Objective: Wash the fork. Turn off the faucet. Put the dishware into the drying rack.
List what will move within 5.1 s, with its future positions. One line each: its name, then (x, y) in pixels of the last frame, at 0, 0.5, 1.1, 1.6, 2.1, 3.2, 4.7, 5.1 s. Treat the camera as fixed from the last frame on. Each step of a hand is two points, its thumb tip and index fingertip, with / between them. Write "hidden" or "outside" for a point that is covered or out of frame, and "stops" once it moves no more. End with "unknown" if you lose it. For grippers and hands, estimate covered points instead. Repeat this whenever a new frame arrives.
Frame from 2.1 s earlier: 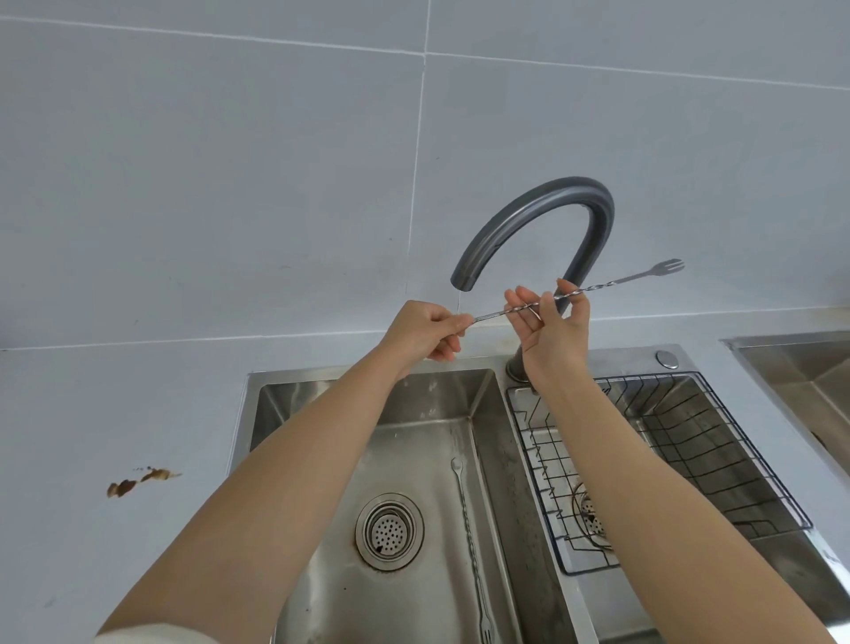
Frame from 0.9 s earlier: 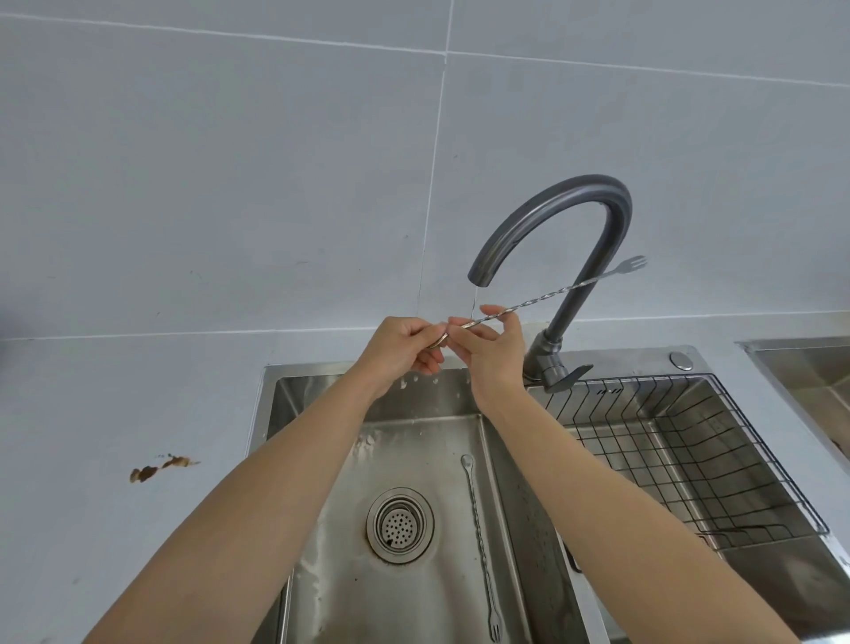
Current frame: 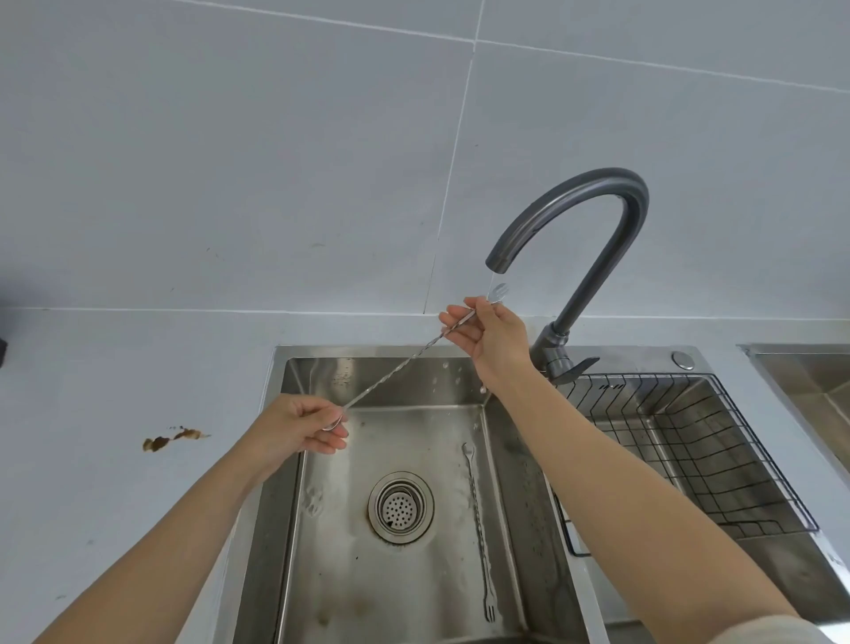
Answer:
twisted steel bar spoon with fork end: (412, 359) (436, 401) (468, 515) (460, 532) (464, 529) stops
left hand: (341, 409)/(350, 420) (400, 491)/(402, 491) (472, 525)/(474, 536) (460, 551)/(456, 556) (469, 507)/(462, 509) (566, 503)/(549, 452) (476, 528)/(470, 527) (473, 532)/(473, 537)
right hand: (479, 298)/(463, 303) (445, 350)/(448, 340) (474, 486)/(471, 474) (465, 517)/(463, 519) (463, 472)/(466, 463) (615, 321)/(590, 358) (480, 501)/(477, 506) (473, 506)/(475, 510)

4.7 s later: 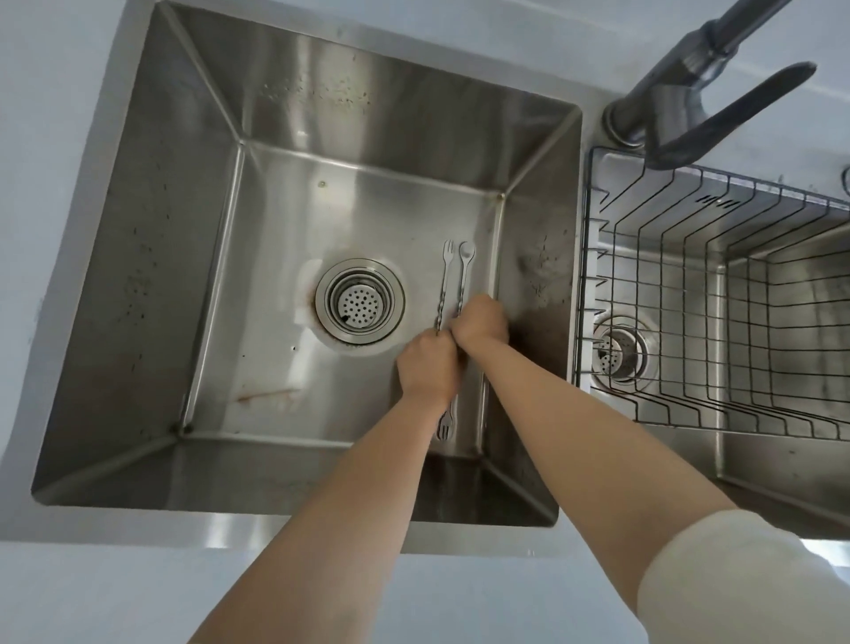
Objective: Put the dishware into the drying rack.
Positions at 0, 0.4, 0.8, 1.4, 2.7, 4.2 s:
twisted steel bar spoon with fork end: (456, 339) (454, 339) (462, 301) (692, 252) (679, 362) (688, 368)
left hand: (452, 346)/(444, 343) (446, 350)/(445, 354) (457, 328)/(454, 322) (661, 267)/(652, 263) (673, 357)/(667, 358) (427, 342)/(422, 344)
right hand: (465, 317)/(460, 321) (454, 320)/(455, 326) (464, 292)/(468, 298) (736, 243)/(768, 239) (709, 365)/(711, 354) (441, 312)/(441, 318)

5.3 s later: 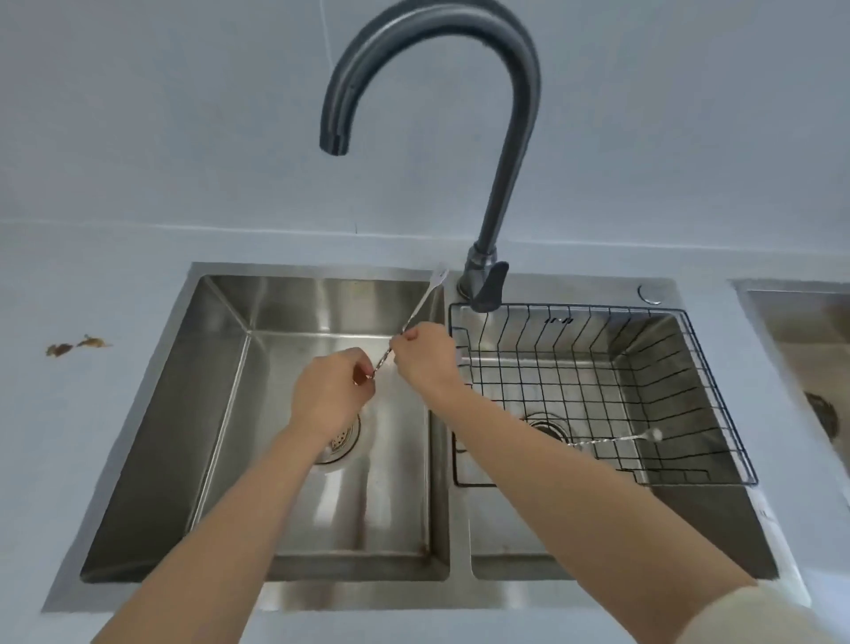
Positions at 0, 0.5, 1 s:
twisted steel bar spoon with fork end: (385, 356) (582, 348) (565, 381)
left hand: (367, 380)/(372, 375) (546, 343)/(551, 350) (534, 372)/(545, 375)
right hand: (398, 342)/(401, 360) (592, 349)/(592, 354) (570, 385)/(576, 385)

